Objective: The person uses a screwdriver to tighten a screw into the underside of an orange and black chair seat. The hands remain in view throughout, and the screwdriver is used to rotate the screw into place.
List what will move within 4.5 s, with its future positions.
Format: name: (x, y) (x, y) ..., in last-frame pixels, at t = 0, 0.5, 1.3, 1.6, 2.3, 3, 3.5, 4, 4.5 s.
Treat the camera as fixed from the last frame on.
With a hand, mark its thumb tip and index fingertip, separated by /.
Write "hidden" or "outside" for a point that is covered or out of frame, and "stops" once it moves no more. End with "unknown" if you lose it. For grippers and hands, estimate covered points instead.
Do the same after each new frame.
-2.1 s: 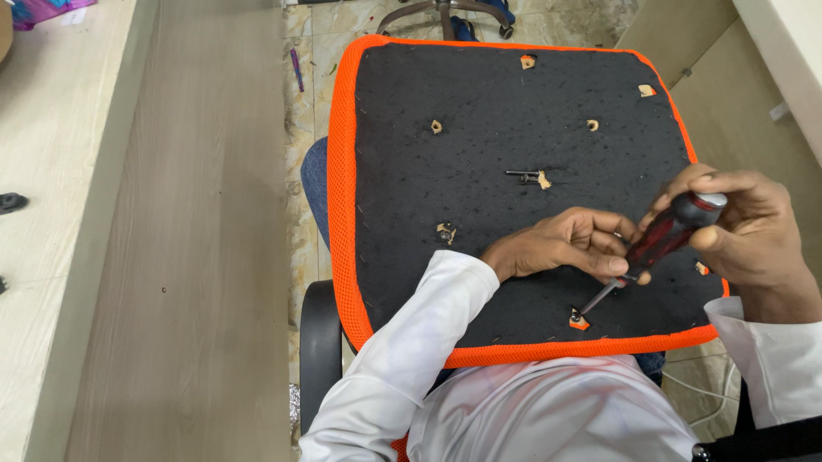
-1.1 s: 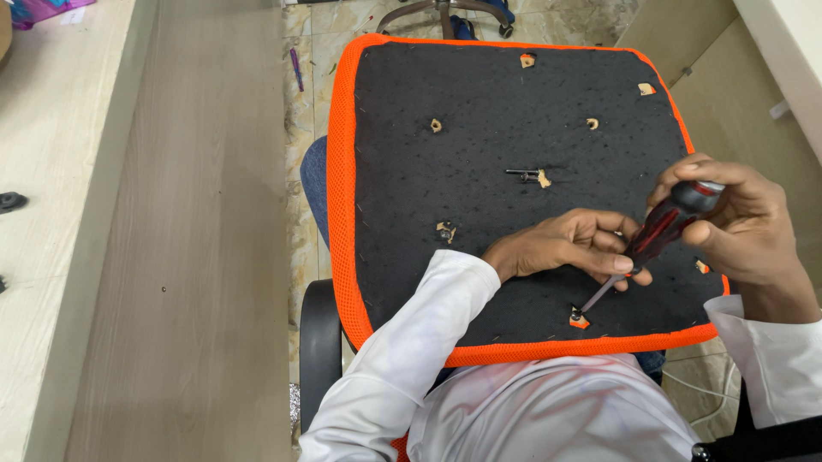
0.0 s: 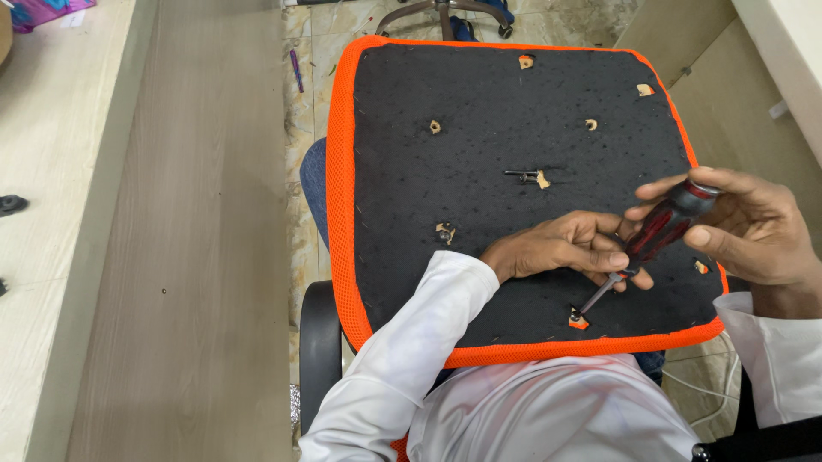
right hand: (696, 229)/(693, 173) (672, 232)/(676, 172) (688, 230)/(681, 173) (700, 221)/(688, 168) (683, 236)/(679, 174) (675, 234)/(672, 172) (692, 217)/(674, 166) (682, 224)/(673, 162) (701, 227)/(689, 179)

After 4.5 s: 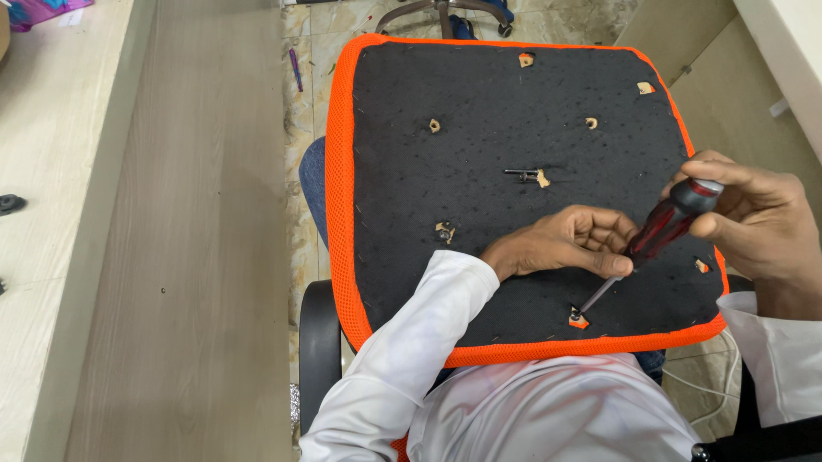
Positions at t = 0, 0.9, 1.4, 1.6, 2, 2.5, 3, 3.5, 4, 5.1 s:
red and black screwdriver: (650, 239) (650, 240) (647, 239) (641, 234) (646, 235) (642, 251) (647, 239) (652, 251) (657, 257) (664, 265)
left hand: (625, 270)/(639, 254) (620, 257)/(646, 254) (622, 280)/(644, 256) (625, 272)/(643, 266) (622, 266)/(650, 251) (621, 264)/(645, 257) (606, 316)/(640, 298) (581, 320)/(611, 308) (578, 324)/(612, 314) (579, 326)/(605, 323)
right hand: (701, 226)/(689, 177) (692, 234)/(691, 184) (685, 228)/(686, 180) (665, 228)/(671, 165) (686, 218)/(694, 167) (675, 242)/(675, 194) (683, 232)/(685, 182) (690, 252)/(689, 205) (696, 261)/(697, 218) (706, 270)/(712, 252)

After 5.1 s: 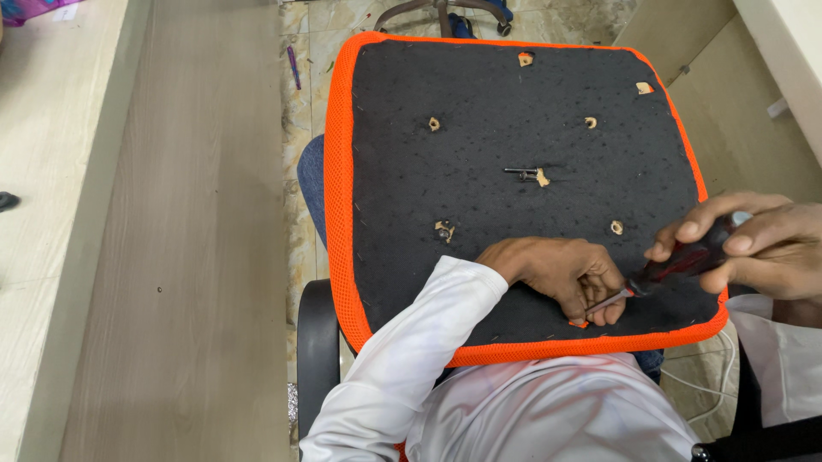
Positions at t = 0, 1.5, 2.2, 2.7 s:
left hand: (581, 328)/(606, 324) (580, 332)/(585, 320) (618, 311)/(640, 285) (617, 309)/(643, 281)
right hand: (708, 272)/(715, 254) (710, 299)/(732, 250) (718, 256)/(705, 221) (738, 267)/(737, 248)

